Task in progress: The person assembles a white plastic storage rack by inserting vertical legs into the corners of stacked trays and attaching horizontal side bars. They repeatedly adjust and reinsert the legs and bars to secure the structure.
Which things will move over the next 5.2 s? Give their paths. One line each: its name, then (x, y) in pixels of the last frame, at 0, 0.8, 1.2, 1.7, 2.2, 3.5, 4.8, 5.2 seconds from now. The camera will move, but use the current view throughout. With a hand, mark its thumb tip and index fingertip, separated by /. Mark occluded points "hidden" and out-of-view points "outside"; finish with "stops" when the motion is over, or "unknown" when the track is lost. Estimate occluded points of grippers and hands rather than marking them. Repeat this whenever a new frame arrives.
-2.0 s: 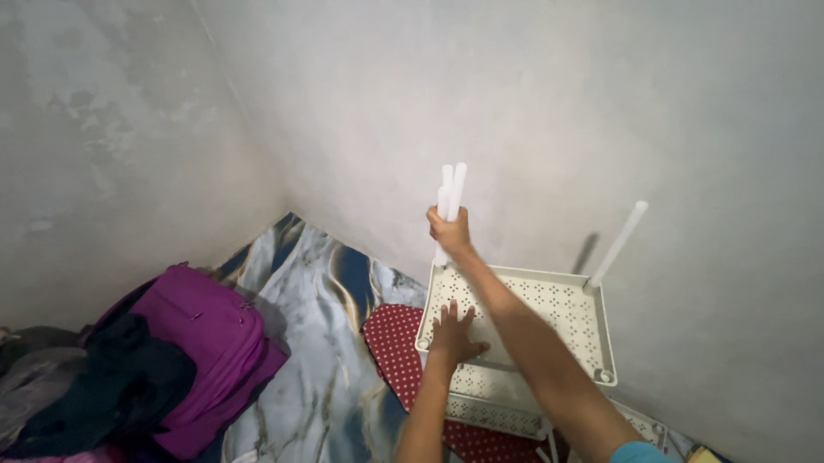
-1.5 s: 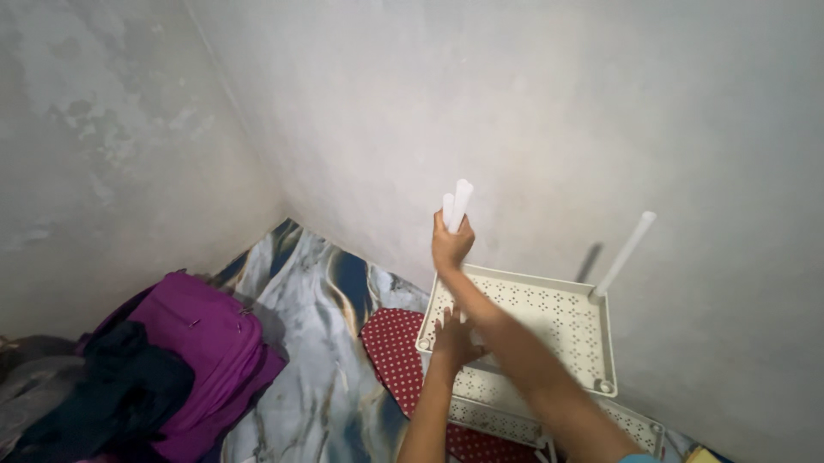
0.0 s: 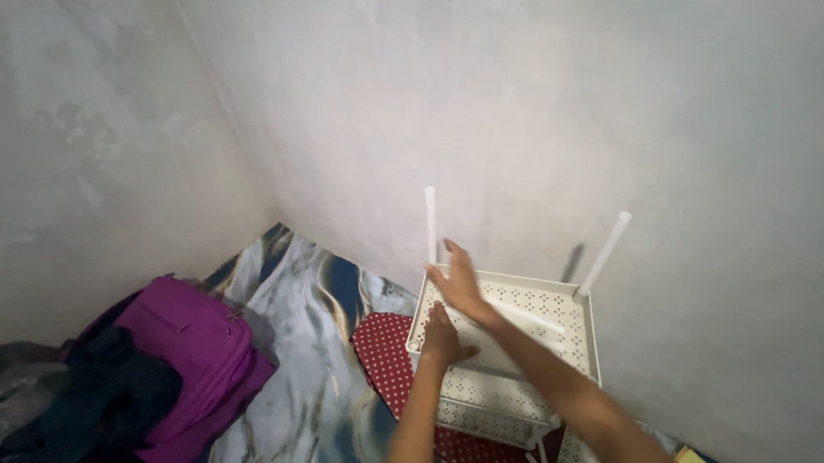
bunch of white plastic rods: (518, 316) (518, 316) (518, 316) (518, 316) (518, 316) (518, 316) (518, 316) (498, 334)
white plastic rod: (431, 226) (444, 222) (435, 220) (453, 206) (508, 229) (501, 317) hidden hidden
white plastic rod: (605, 253) (605, 253) (605, 253) (605, 253) (605, 253) (605, 253) (524, 299) (504, 312)
left hand: (478, 355)/(437, 304) (482, 354)/(437, 305) (484, 354)/(440, 305) (477, 355)/(435, 305) (479, 352)/(435, 303) (590, 350)/(550, 301) (519, 347)/(494, 307) (471, 340)/(461, 296)
right hand: (429, 267)/(447, 242) (426, 233)/(441, 242) (418, 221)/(426, 236) (464, 212)/(445, 217) (516, 234)/(496, 242) (627, 274)/(641, 259) (517, 309)/(522, 308) (505, 328)/(511, 313)

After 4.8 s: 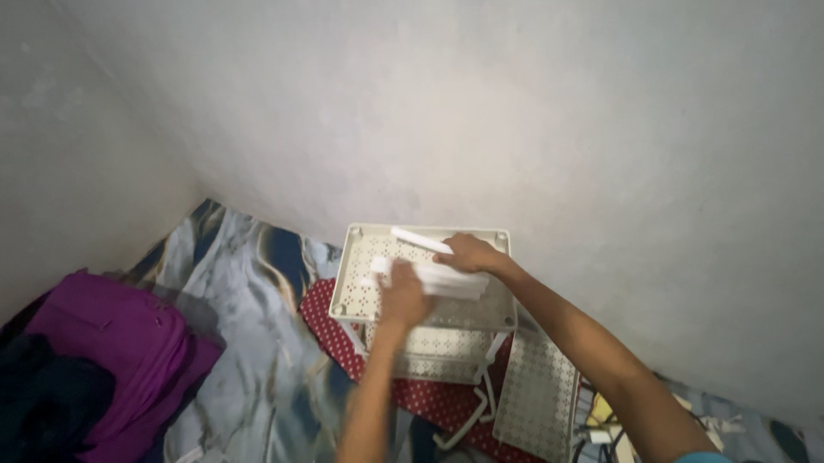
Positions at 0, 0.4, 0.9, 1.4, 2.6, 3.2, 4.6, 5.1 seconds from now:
bunch of white plastic rods: (433, 279) (414, 284) (422, 276) (430, 271) (432, 410) (430, 396) (424, 401) (424, 401)
white plastic rod: (439, 247) (420, 262) hidden hidden hidden hidden hidden hidden
left hand: (434, 294)/(409, 259) (390, 294)/(377, 252) (401, 282)/(410, 258) (411, 276)/(408, 252) (410, 412)/(396, 378) (417, 396)/(394, 370) (348, 329)/(351, 315) (353, 325)/(353, 319)
right hand: (432, 257)/(439, 255) (421, 278)/(430, 262) (422, 280)/(433, 265) (440, 291)/(433, 261) (464, 417)/(452, 394) (454, 418)/(445, 383) (340, 331)/(351, 308) (336, 334)/(343, 314)

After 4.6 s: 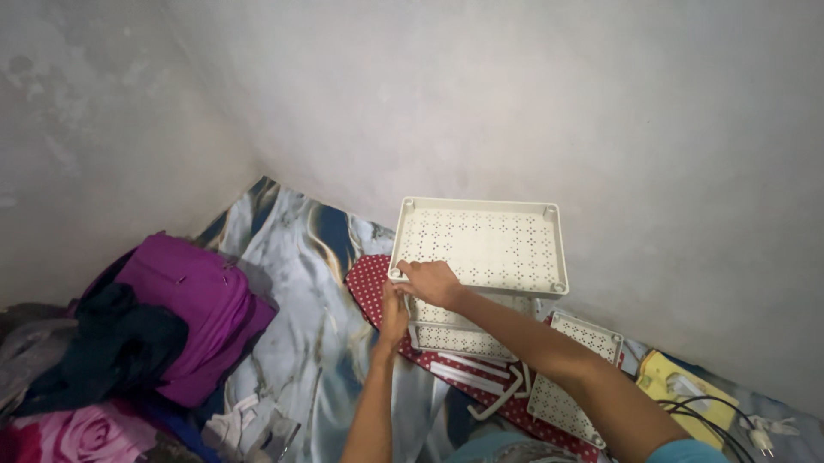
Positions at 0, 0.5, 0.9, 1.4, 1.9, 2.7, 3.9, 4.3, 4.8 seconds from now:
left hand: (397, 291)/(401, 278) (404, 287)/(402, 282) (405, 287)/(402, 277) (401, 289)/(404, 279) (404, 289)/(411, 276) (518, 321)/(507, 303) (557, 291)/(560, 283) (569, 313)/(552, 290) (566, 214)/(542, 206)
right hand: (394, 288)/(405, 269) (393, 289)/(397, 273) (401, 292)/(403, 278) (399, 288)/(412, 279) (398, 293)/(413, 284) (527, 288)/(528, 255) (555, 278)/(538, 269) (565, 268)/(551, 265) (546, 210)/(530, 205)

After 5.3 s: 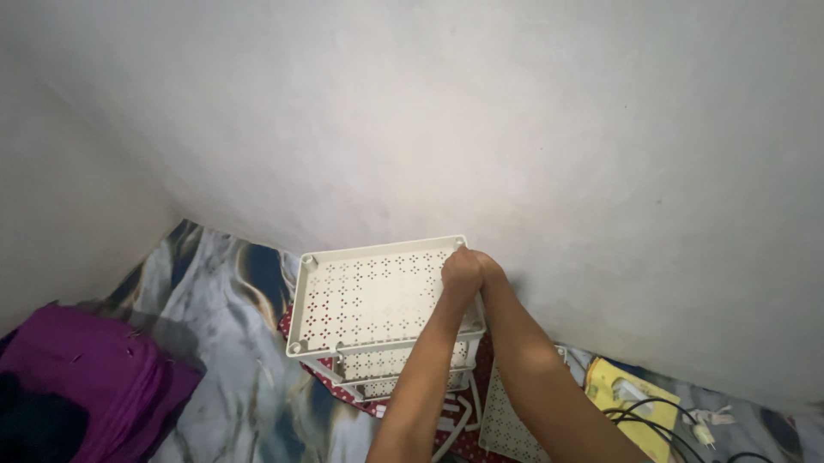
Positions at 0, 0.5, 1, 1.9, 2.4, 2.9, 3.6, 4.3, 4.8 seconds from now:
white perforated plastic tray: (384, 296) (381, 279) (390, 298) (396, 313) (377, 283) (430, 267) (558, 318) (531, 407) (523, 411)
left hand: (471, 252)/(466, 248) (468, 244)/(459, 241) (431, 238)/(428, 248) (313, 291)/(314, 275) (316, 285)/(312, 268) (371, 271)/(357, 250) (518, 321)/(492, 285) (452, 405)/(459, 386) (376, 443)/(383, 424)
right hand: (440, 250)/(434, 246) (445, 253)/(437, 251) (449, 226)/(455, 228) (314, 276)/(312, 272) (297, 228)/(294, 229) (442, 167)/(449, 157) (627, 404)/(625, 385) outside/(571, 450) outside/(559, 454)

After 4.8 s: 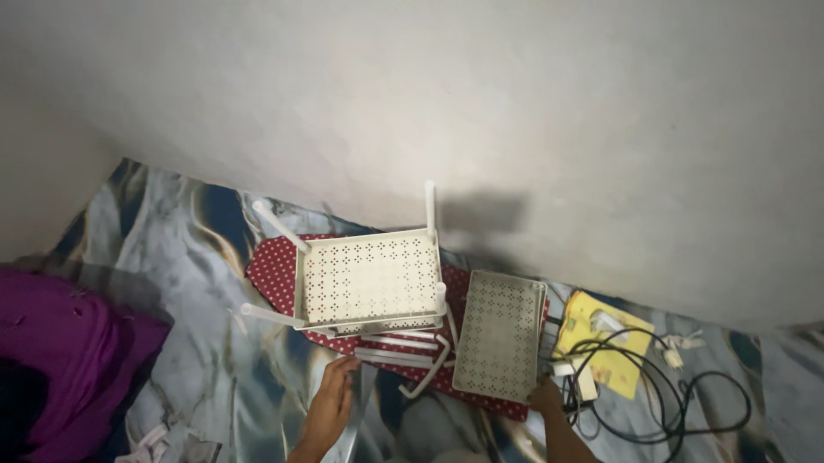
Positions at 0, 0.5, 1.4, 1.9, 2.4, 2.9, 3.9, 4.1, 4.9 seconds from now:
white perforated plastic tray: (500, 334) (482, 336) stops
bunch of white plastic rods: (440, 298) (440, 298) (451, 242) (439, 220) (444, 215) (341, 231) (282, 300) (274, 271) (266, 228)
left hand: (349, 378)/(356, 360) (376, 364)/(379, 336) (417, 323)/(424, 311) (403, 322)/(417, 293) (414, 327)/(415, 295) (416, 332)/(397, 296) (345, 330)/(348, 311) (345, 329)/(358, 319) (345, 332)/(356, 322)
right hand: (526, 387)/(532, 373) (490, 326)/(493, 307) (437, 231)/(430, 244) (430, 206)/(434, 200) (432, 208)/(430, 203) (323, 238)/(329, 230) (267, 313)/(274, 298) (259, 264)/(265, 255) (258, 237)/(260, 224)

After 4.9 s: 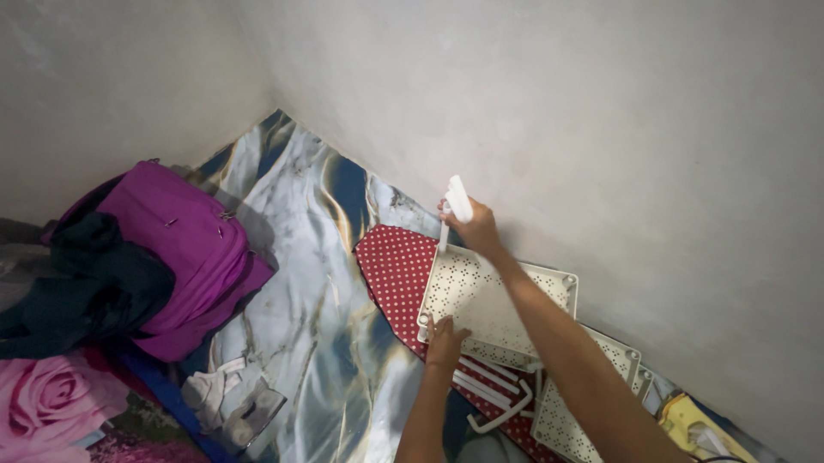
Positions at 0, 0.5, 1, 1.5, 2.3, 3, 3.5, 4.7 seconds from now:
bunch of white plastic rods: (457, 208) (495, 205) (511, 391) (520, 384) (500, 397) (483, 395) (479, 397) (461, 418)
left hand: (458, 335)/(471, 329) (460, 334)/(471, 327) (460, 336)/(473, 326) (446, 342)/(459, 333) (466, 355)/(472, 343) (429, 345)/(400, 326) (417, 339)/(415, 328) (422, 355)/(418, 334)
right hand: (443, 214)/(447, 203) (463, 189)/(464, 182) (500, 413)/(502, 395) (481, 384)/(481, 373) (452, 379)/(460, 360) (459, 407)/(464, 368) (472, 411)/(477, 384) (417, 349)/(423, 343)

